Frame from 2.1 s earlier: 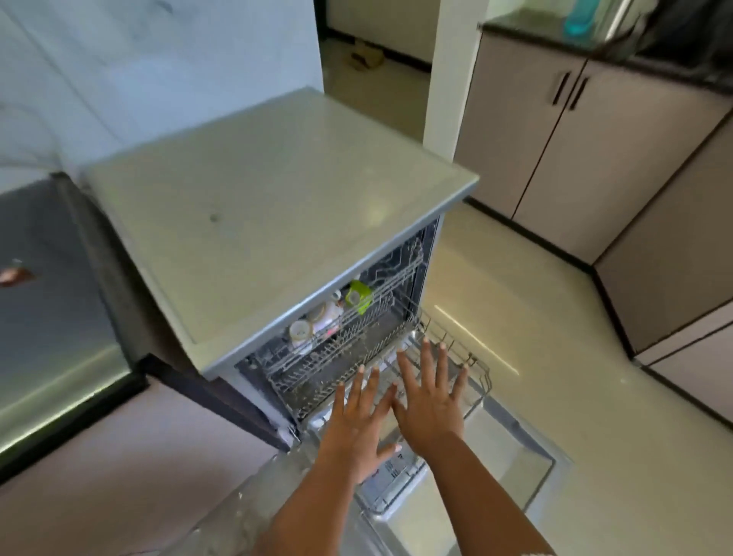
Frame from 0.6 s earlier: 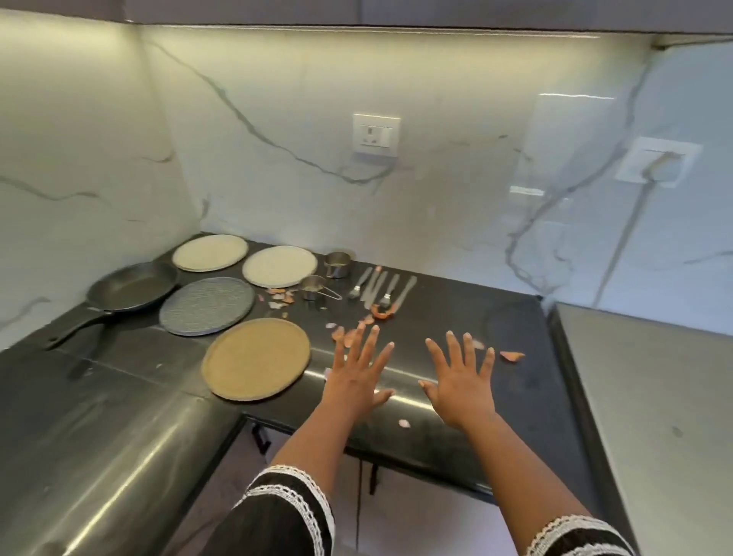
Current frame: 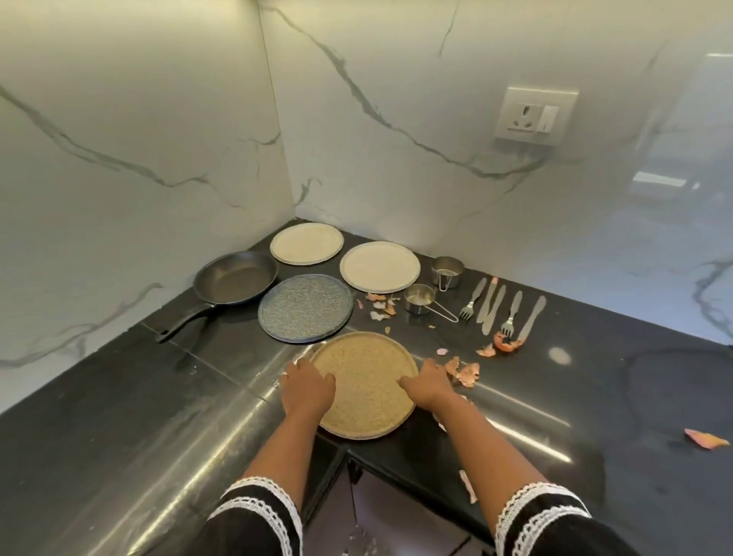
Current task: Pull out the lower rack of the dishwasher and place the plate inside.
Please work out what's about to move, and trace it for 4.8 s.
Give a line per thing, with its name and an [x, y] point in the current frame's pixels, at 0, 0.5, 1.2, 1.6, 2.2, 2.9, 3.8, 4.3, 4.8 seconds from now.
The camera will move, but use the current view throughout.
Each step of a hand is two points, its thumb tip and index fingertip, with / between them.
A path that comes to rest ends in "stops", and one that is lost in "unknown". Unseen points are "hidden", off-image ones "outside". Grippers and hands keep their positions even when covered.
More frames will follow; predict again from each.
tan speckled plate: [362, 384] [366, 389] [469, 413] [689, 541] outside hidden hidden hidden outside
left hand: [330, 372]/[303, 360] [327, 375]/[303, 364] [399, 365]/[398, 368] [547, 428]/[549, 434] outside outside unknown
right hand: [399, 379]/[427, 360] [413, 376]/[427, 379] [528, 409]/[525, 400] outside outside unknown

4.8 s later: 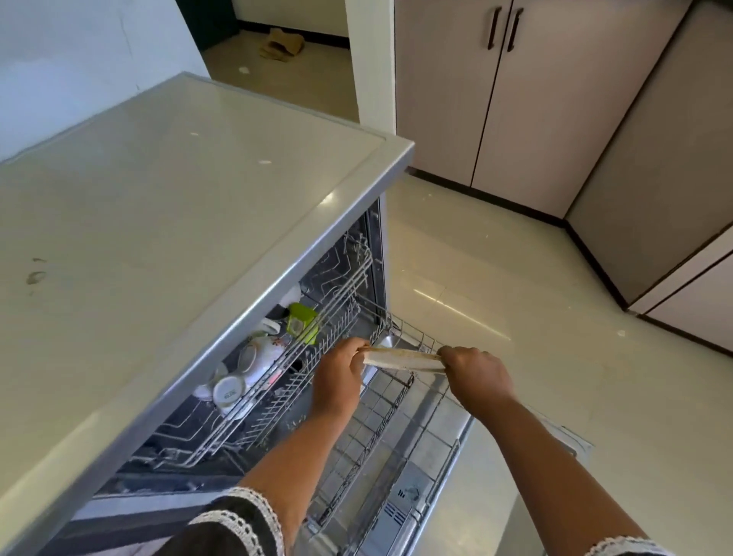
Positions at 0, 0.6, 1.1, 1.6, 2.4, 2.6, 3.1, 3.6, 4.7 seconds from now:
tan speckled plate: [402, 360] [388, 330] [375, 325] [364, 318] [358, 314] [358, 317] stops
left hand: [359, 352]/[366, 342] [357, 315]/[362, 310] [338, 322]/[350, 294] [335, 321]/[335, 286] [335, 324]/[334, 286] [349, 327]/[341, 291] [397, 360]/[384, 325] [433, 331]/[409, 276] unknown
right hand: [451, 360]/[441, 358] [421, 331]/[420, 334] [404, 322]/[403, 324] [390, 310]/[386, 308] [384, 316]/[384, 293] [387, 326]/[390, 303] [398, 358]/[399, 326] [426, 335]/[424, 277] unknown

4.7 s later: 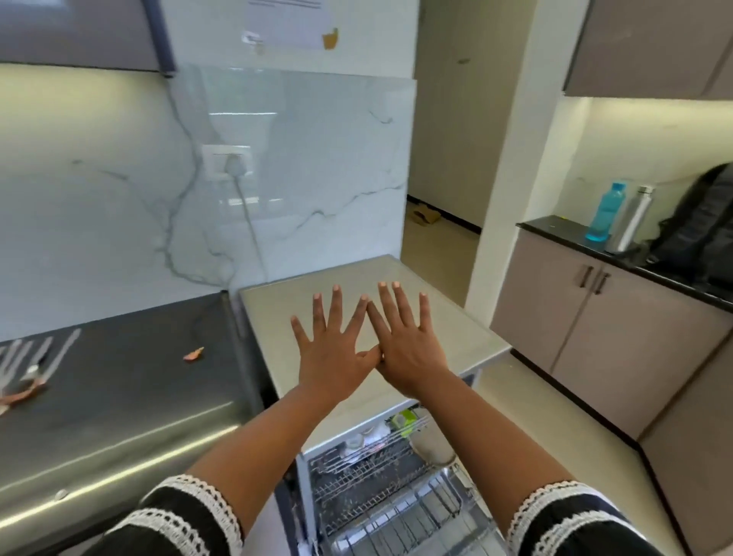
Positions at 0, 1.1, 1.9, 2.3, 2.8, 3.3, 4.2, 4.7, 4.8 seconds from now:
left hand: [383, 343]/[360, 293] outside outside outside outside outside outside outside outside
right hand: [365, 345]/[369, 295] outside outside outside outside outside outside outside outside

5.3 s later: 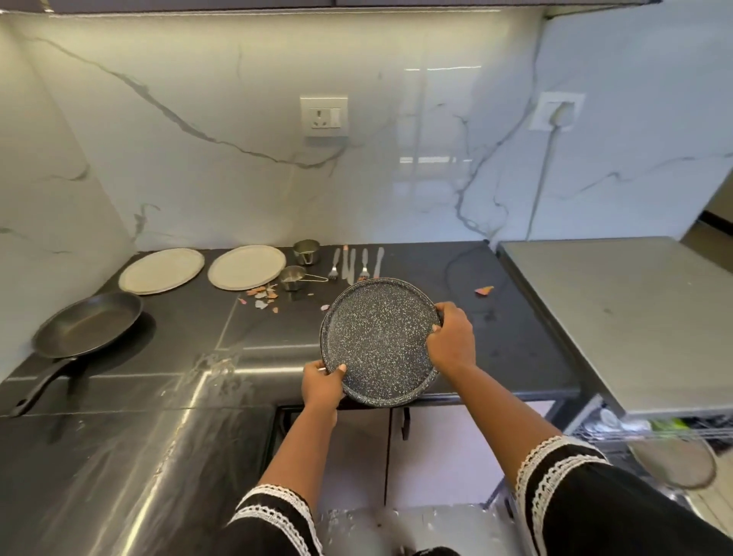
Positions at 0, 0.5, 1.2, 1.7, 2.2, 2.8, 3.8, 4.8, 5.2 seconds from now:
dark grey speckled plate: [381, 342] [453, 352] [694, 431] outside outside outside [676, 522] outside outside
left hand: [343, 368]/[329, 364] [413, 378]/[402, 372] [619, 438]/[617, 427] outside outside outside [653, 490]/[662, 487] [732, 511]/outside outside
right hand: [441, 330]/[435, 310] [518, 350]/[514, 329] outside outside outside outside outside/[722, 539] outside outside

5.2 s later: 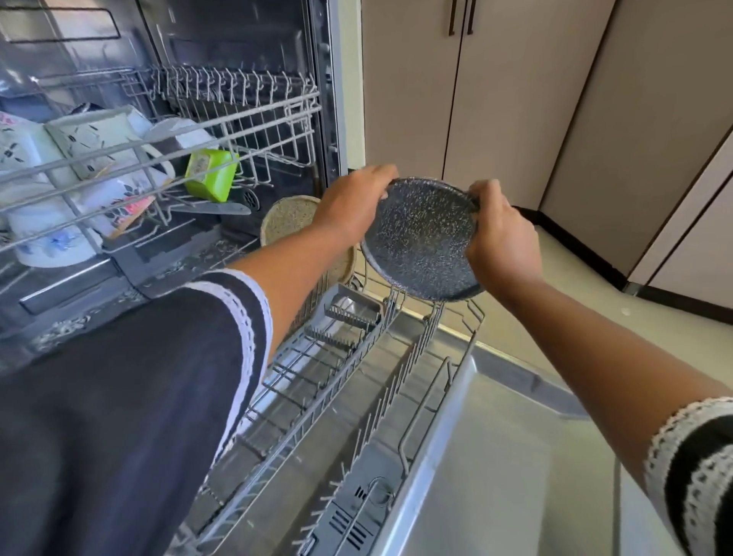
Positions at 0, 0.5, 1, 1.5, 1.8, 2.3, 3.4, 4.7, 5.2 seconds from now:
dark grey speckled plate: [424, 238] [428, 254] [421, 274] [423, 267] stops
left hand: [373, 189]/[385, 180] [384, 198]/[390, 194] [381, 229]/[386, 226] [403, 279]/[404, 217] [413, 236]/[381, 177] outside unknown
right hand: [491, 227]/[476, 199] [488, 234]/[474, 208] [472, 253]/[457, 233] [445, 282]/[470, 231] [397, 211]/[435, 144] outside unknown

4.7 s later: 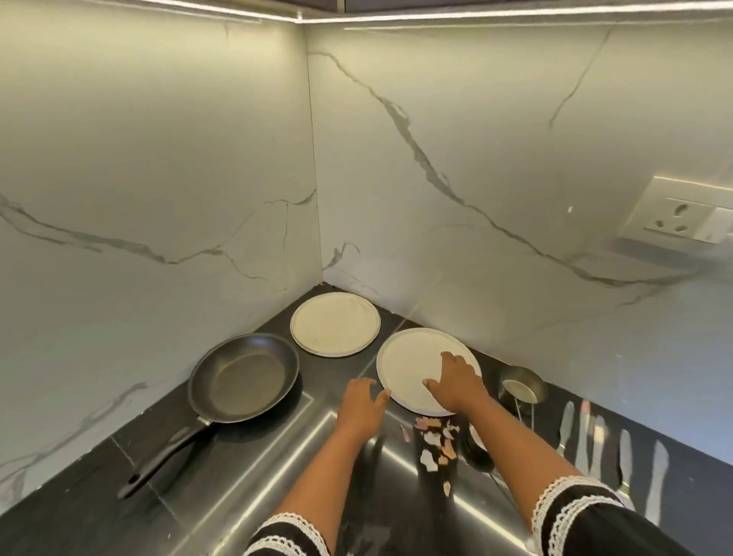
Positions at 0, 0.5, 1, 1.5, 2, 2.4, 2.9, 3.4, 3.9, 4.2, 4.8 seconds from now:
white speckled plate: [426, 370] [427, 372] [425, 370] [424, 364] [478, 410] [635, 535] outside hidden hidden hidden hidden
left hand: [387, 389]/[373, 383] [386, 366]/[375, 367] [380, 382]/[385, 377] [373, 361]/[367, 354] [407, 392]/[408, 384] [513, 472]/[512, 455] outside unknown
right hand: [424, 379]/[443, 355] [444, 363]/[470, 343] [459, 353]/[474, 345] [479, 346]/[484, 341] [564, 396]/[565, 385] outside unknown

